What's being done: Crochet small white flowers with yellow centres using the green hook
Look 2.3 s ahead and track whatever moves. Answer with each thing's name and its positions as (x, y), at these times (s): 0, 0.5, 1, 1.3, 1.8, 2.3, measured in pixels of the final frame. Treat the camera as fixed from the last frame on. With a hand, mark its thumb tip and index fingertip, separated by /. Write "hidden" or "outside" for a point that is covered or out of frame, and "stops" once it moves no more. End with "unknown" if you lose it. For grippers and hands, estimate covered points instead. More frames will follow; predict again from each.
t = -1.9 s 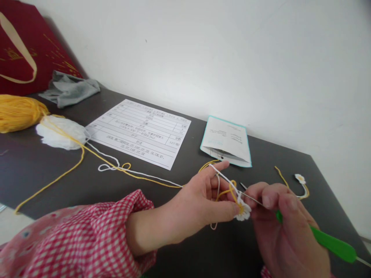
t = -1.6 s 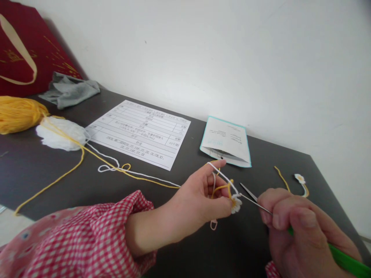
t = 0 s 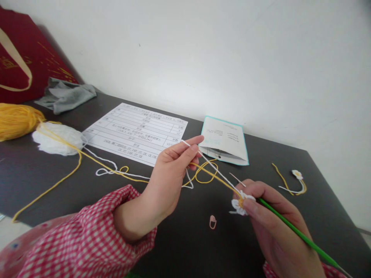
green crochet hook: (290, 225) (289, 229) (291, 229) (292, 230) (324, 235) hidden
unfinished white and yellow crochet flower: (241, 203) (242, 207) (243, 208) (243, 208) (253, 197) hidden
white yarn strand: (200, 153) (194, 149) (191, 146) (185, 142) (204, 153) (171, 167)
left hand: (202, 146)/(208, 146) (192, 137)/(197, 131) (188, 133)/(190, 126) (184, 131)/(186, 125) (202, 138)/(205, 145) (133, 170)/(149, 146)
right hand: (244, 197)/(245, 206) (244, 203)/(245, 213) (245, 202)/(246, 211) (243, 204)/(244, 212) (259, 197)/(254, 205) unknown

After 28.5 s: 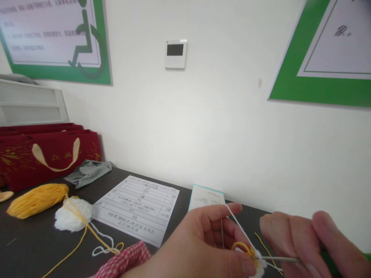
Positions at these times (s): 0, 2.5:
unfinished white and yellow crochet flower: (256, 263) (238, 228)
white yarn strand: (234, 216) (215, 198)
left hand: outside/(242, 209) (245, 231)/(220, 183)

